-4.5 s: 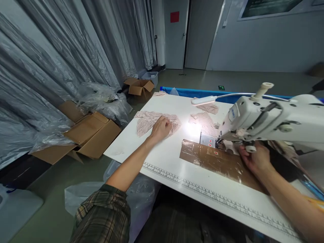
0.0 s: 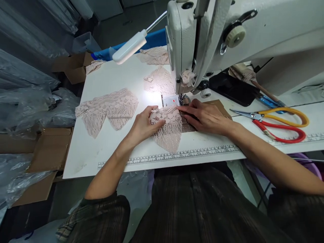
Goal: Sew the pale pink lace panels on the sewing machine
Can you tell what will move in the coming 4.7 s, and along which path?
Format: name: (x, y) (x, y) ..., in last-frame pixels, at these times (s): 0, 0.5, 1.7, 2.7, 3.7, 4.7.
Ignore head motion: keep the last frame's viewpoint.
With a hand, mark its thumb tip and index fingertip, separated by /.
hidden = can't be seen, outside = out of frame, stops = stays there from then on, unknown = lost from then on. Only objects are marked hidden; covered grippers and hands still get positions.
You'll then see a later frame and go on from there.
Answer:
pale pink lace panel: (169, 127) (169, 128) (168, 127) (171, 131) (173, 125) (175, 120)
left hand: (166, 122)/(161, 111) (166, 122)/(161, 111) (162, 117)/(156, 106) (178, 128)/(180, 114) (178, 120)/(181, 107) (180, 121)/(182, 111)
right hand: (185, 117)/(177, 109) (187, 118)/(177, 113) (188, 127)/(178, 125) (187, 127)/(179, 126) (188, 121)/(181, 119) (188, 120)/(181, 114)

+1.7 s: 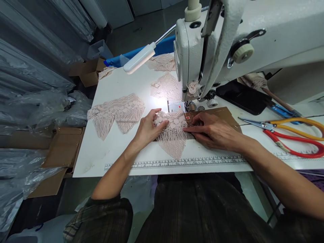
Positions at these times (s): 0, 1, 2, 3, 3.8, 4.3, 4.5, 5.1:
pale pink lace panel: (173, 133) (176, 136) (178, 131) (180, 126) (181, 118) (176, 116) (178, 114) (172, 111)
left hand: (167, 122)/(162, 112) (183, 134)/(185, 120) (183, 126)/(187, 113) (185, 127)/(187, 117) (185, 117)/(185, 106) (175, 102)/(176, 99) (173, 108)/(176, 99) (185, 129)/(184, 132)
right hand: (194, 134)/(183, 132) (193, 134)/(184, 132) (193, 128)/(186, 125) (193, 127)/(187, 121) (193, 123)/(186, 117) (197, 125)/(188, 116) (202, 123)/(192, 118) (193, 134)/(189, 126)

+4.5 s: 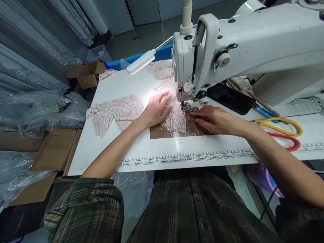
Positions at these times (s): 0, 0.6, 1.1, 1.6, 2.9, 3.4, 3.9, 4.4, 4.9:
pale pink lace panel: (174, 113) (167, 110) (170, 108) (173, 109) (167, 104) (166, 103) (165, 101) (164, 97) (163, 95)
left hand: (170, 108)/(173, 100) (181, 127)/(179, 130) (180, 127)/(180, 128) (181, 130)/(182, 131) (179, 132)/(181, 129) (180, 131)/(182, 124) (180, 127)/(182, 118) (180, 125)/(183, 115) (181, 125)/(182, 111)
right hand: (196, 121)/(187, 117) (188, 131)/(184, 125) (191, 120)/(188, 118) (190, 121)/(183, 115) (189, 122)/(183, 117) (189, 122)/(183, 116) (188, 121)/(182, 114) (188, 121)/(183, 116) (191, 115)/(188, 115)

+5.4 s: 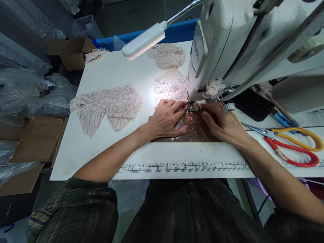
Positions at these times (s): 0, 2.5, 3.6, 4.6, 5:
pale pink lace panel: (106, 106) (103, 110) outside (215, 202) (195, 132)
left hand: (187, 126)/(189, 110) (123, 117)/(125, 119) outside (189, 184)/(187, 152) (168, 125)/(175, 120)

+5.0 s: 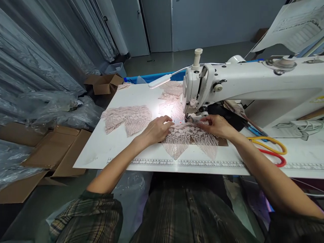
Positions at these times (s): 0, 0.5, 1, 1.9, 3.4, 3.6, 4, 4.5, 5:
pale pink lace panel: (190, 137) (191, 137) (177, 139) (176, 140) (175, 141) (175, 140) (175, 140) (176, 142) (176, 143)
left hand: (170, 129)/(175, 126) (178, 152)/(184, 131) (182, 134)/(177, 124) (175, 133)/(171, 126) (174, 134)/(170, 125) (173, 133)/(170, 124) (172, 131)/(169, 124) (177, 132)/(178, 131) (181, 135)/(182, 129)
right hand: (196, 125)/(200, 125) (201, 130)/(204, 127) (183, 121)/(180, 122) (190, 133)/(183, 125) (192, 141)/(183, 139) stops

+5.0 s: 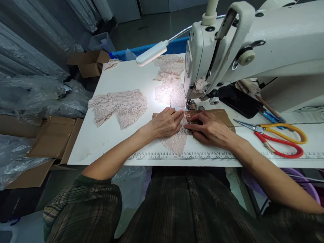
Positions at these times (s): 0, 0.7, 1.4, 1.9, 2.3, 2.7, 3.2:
pale pink lace panel: (176, 134) (179, 125) (180, 125) (180, 125) (182, 122) (182, 117) (177, 114)
left hand: (182, 125)/(183, 117) (183, 118)/(187, 110) (185, 118)/(187, 110) (184, 123)/(186, 118) (185, 122)/(186, 112) (185, 117)/(186, 108) (180, 99)/(177, 101)
right hand: (193, 131)/(184, 128) (194, 125)/(186, 121) (194, 125)/(186, 120) (194, 125)/(185, 119) (193, 121)/(186, 115) (192, 122)/(186, 116) (200, 131)/(191, 123)

